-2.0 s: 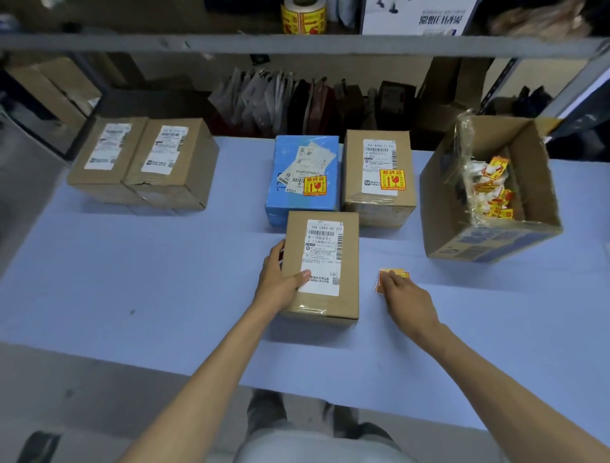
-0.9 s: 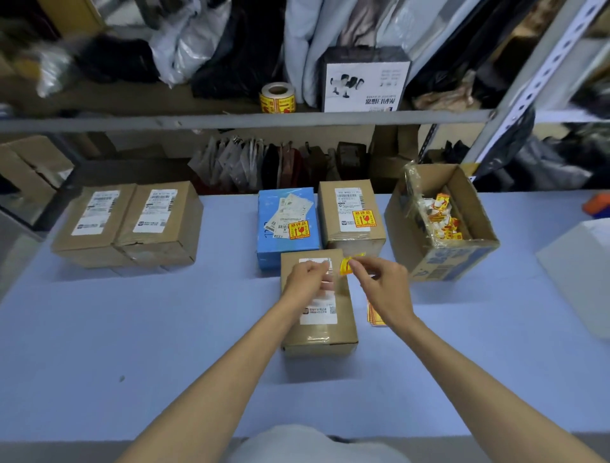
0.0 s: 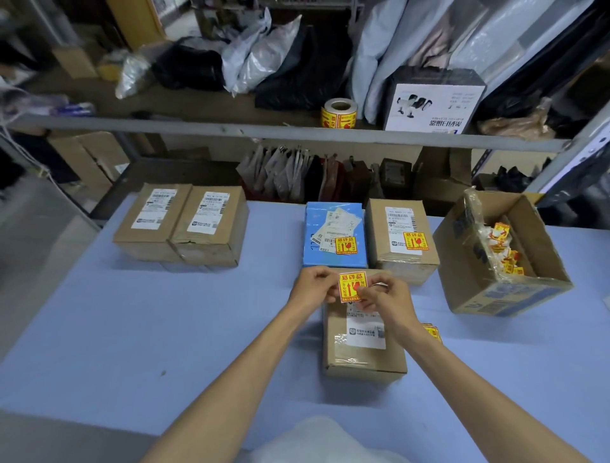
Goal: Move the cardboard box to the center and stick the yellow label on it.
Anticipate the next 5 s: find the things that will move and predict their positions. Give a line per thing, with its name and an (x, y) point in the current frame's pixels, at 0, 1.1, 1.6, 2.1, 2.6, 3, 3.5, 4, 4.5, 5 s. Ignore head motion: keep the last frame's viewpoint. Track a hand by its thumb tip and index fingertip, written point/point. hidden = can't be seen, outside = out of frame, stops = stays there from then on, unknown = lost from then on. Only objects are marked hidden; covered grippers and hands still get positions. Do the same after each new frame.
yellow fragile label: (353, 286) (364, 287) (366, 287) (366, 284) (359, 280) stops
left hand: (338, 274)/(341, 277) (350, 288)/(354, 295) (353, 286)/(354, 293) (354, 285)/(357, 292) (353, 278)/(358, 285) (354, 277)/(359, 282) (354, 276)/(353, 281) (355, 280)/(355, 285) (356, 269)/(354, 277) (349, 268)/(348, 274)
right hand: (358, 289)/(362, 287) (370, 281)/(368, 274) (373, 281)/(371, 275) (373, 278)/(375, 271) (361, 279)/(356, 278) (362, 278)/(355, 277) (358, 277)/(351, 277) (359, 279)/(356, 286) (359, 272)/(356, 282) (368, 275)/(366, 266)

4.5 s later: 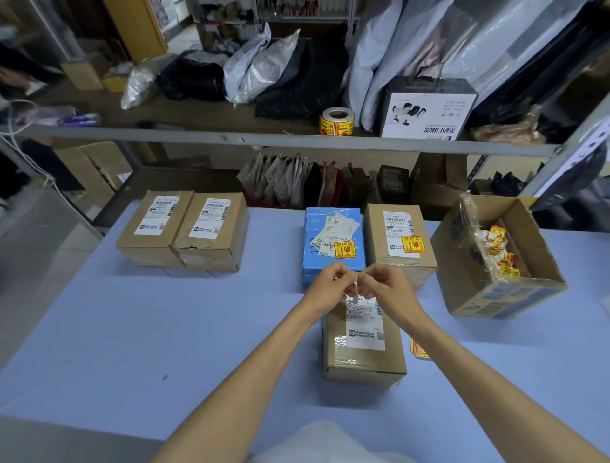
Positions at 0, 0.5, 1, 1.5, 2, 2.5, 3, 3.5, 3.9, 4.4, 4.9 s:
yellow fragile label: (358, 284) (361, 281) (361, 281) (359, 284) (364, 279) (357, 292) (368, 289) (379, 307) (384, 320) (389, 322) (385, 326)
white label backing paper: hidden (353, 282) (343, 283) (319, 270) hidden hidden hidden hidden hidden hidden hidden
left hand: (355, 271)/(353, 279) (348, 270)/(347, 277) (339, 270)/(340, 275) (317, 268)/(324, 268) (323, 280)/(324, 259) (354, 271)/(347, 277) (357, 283)/(355, 284) (364, 301)/(361, 301) (370, 316)/(365, 317) (374, 320)/(358, 314) (369, 324)/(353, 320)
right hand: (358, 274)/(355, 283) (366, 277)/(365, 268) (361, 284)/(357, 279) (366, 280)/(366, 277) (367, 282)/(371, 266) (364, 289)/(365, 268) (378, 290)/(382, 283) (387, 306)/(394, 301) (393, 319)/(408, 313) (398, 319)/(413, 313) (392, 324)/(408, 319)

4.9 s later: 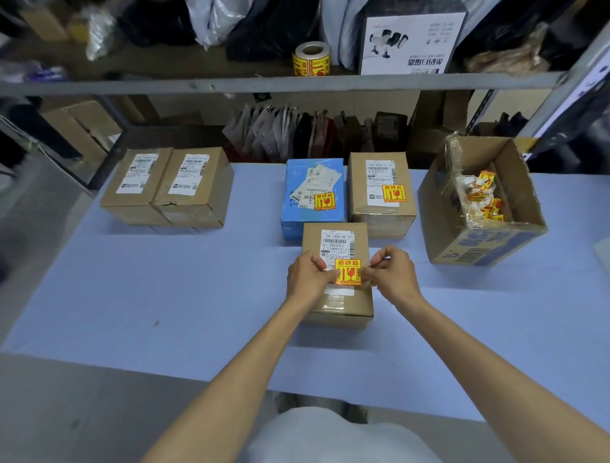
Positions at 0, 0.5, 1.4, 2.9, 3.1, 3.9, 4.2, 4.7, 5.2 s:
white label backing paper: hidden hidden hidden (347, 232) (356, 225) (390, 190) (459, 174) (536, 168) hidden
left hand: (338, 272)/(322, 268) (340, 274)/(323, 272) (335, 276)/(335, 262) (346, 231)/(346, 224) (357, 226)/(356, 221) (386, 184)/(389, 193) (456, 173)/(454, 173) (501, 178)/(497, 165) (442, 198)/(438, 192)
right hand: (360, 271)/(375, 265) (359, 275)/(370, 268) (357, 272)/(353, 260) (348, 229)/(344, 227) (358, 222)/(356, 223) (393, 187)/(394, 188) (463, 166)/(461, 167) (530, 174)/(539, 157) (470, 185)/(467, 188)

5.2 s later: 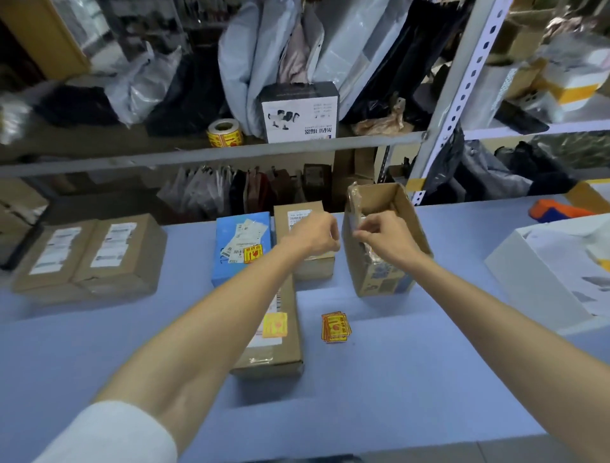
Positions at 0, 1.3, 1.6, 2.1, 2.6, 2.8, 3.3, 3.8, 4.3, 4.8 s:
taped cardboard box with shipping label: (264, 322) (182, 340) (157, 322) (153, 301) (176, 271) (179, 255) (185, 248) stops
creased cardboard box with shipping label: (121, 254) (121, 254) (121, 254) (121, 254) (121, 254) (121, 254) (121, 254) (122, 257) (125, 272) (111, 319)
yellow fragile label: (274, 325) (194, 341) (168, 321) (160, 296) (182, 265) (186, 248) (191, 245) stops
left hand: (338, 244)/(335, 239) (165, 356)/(158, 317) (136, 329)/(131, 308) (127, 309)/(119, 292) (151, 283)/(144, 261) (158, 262)/(152, 243) (165, 259)/(155, 239) (91, 265)/(85, 251) (93, 287)/(76, 272) (72, 345)/(65, 330)
right hand: (355, 232)/(355, 233) (186, 343)/(209, 304) (157, 347)/(177, 301) (161, 313)/(173, 276) (185, 277)/(198, 256) (184, 262)/(204, 240) (193, 258)/(202, 239) (116, 258)/(125, 248) (108, 288)/(135, 264) (100, 347)/(119, 310)

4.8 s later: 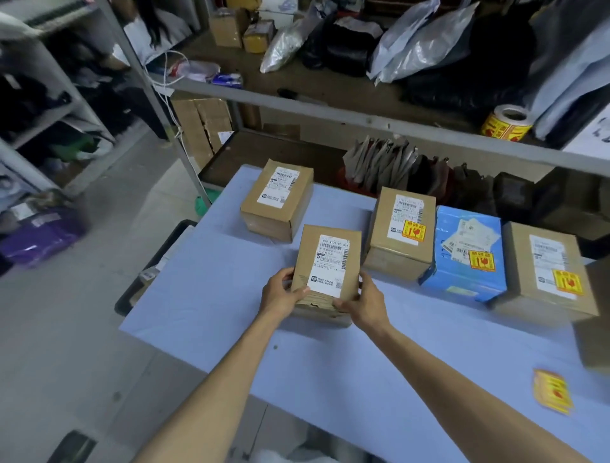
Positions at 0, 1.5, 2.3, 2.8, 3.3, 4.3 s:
creased cardboard box with shipping label: (327, 274) (502, 353) (501, 353) (504, 357) (526, 368) (526, 368)
yellow fragile label: hidden hidden (557, 393) (570, 392) (539, 348) (537, 331)
left hand: (309, 290)/(298, 270) (495, 370)/(471, 312) (482, 366)/(465, 315) (484, 368)/(464, 317) (529, 338)/(523, 328) (517, 329)/(518, 335)
right hand: (335, 304)/(350, 274) (522, 383)/(541, 342) (556, 417)/(554, 403) (582, 396)/(577, 390) (547, 356)/(570, 340) (545, 324)/(539, 318)

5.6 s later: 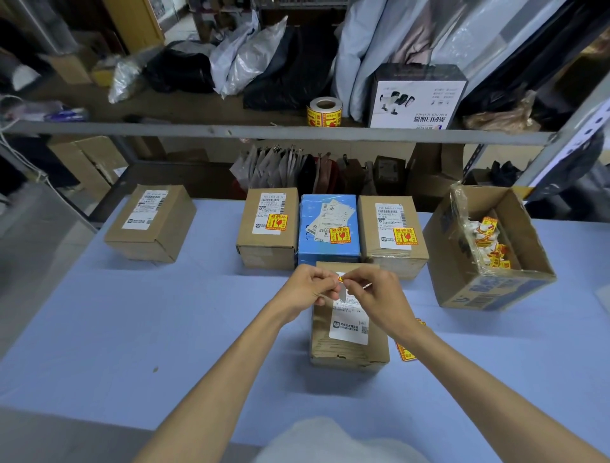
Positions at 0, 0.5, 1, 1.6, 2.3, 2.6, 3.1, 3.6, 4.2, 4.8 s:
yellow fragile label: (343, 283) (343, 283) (345, 283) (340, 281) (345, 268) (349, 269) (350, 267) (345, 261) (346, 277) (355, 296)
white label backing paper: hidden hidden hidden (331, 280) (314, 271) hidden hidden hidden hidden hidden
left hand: (338, 279)/(343, 284) (340, 278)/(345, 286) (338, 276)/(342, 282) (330, 277)/(323, 277) (310, 257)/(322, 261) (322, 250)/(324, 267) (345, 267)/(344, 262) (334, 258)/(340, 262) (335, 268)/(333, 274) (343, 287)/(343, 293)
right hand: (347, 281)/(341, 280) (344, 279)/(341, 283) (348, 276)/(344, 281) (351, 274)/(346, 279) (363, 262)/(358, 266) (367, 262)/(361, 268) (360, 261)/(356, 268) (356, 264)/(356, 268) (357, 276)/(358, 279) (361, 296)/(371, 285)

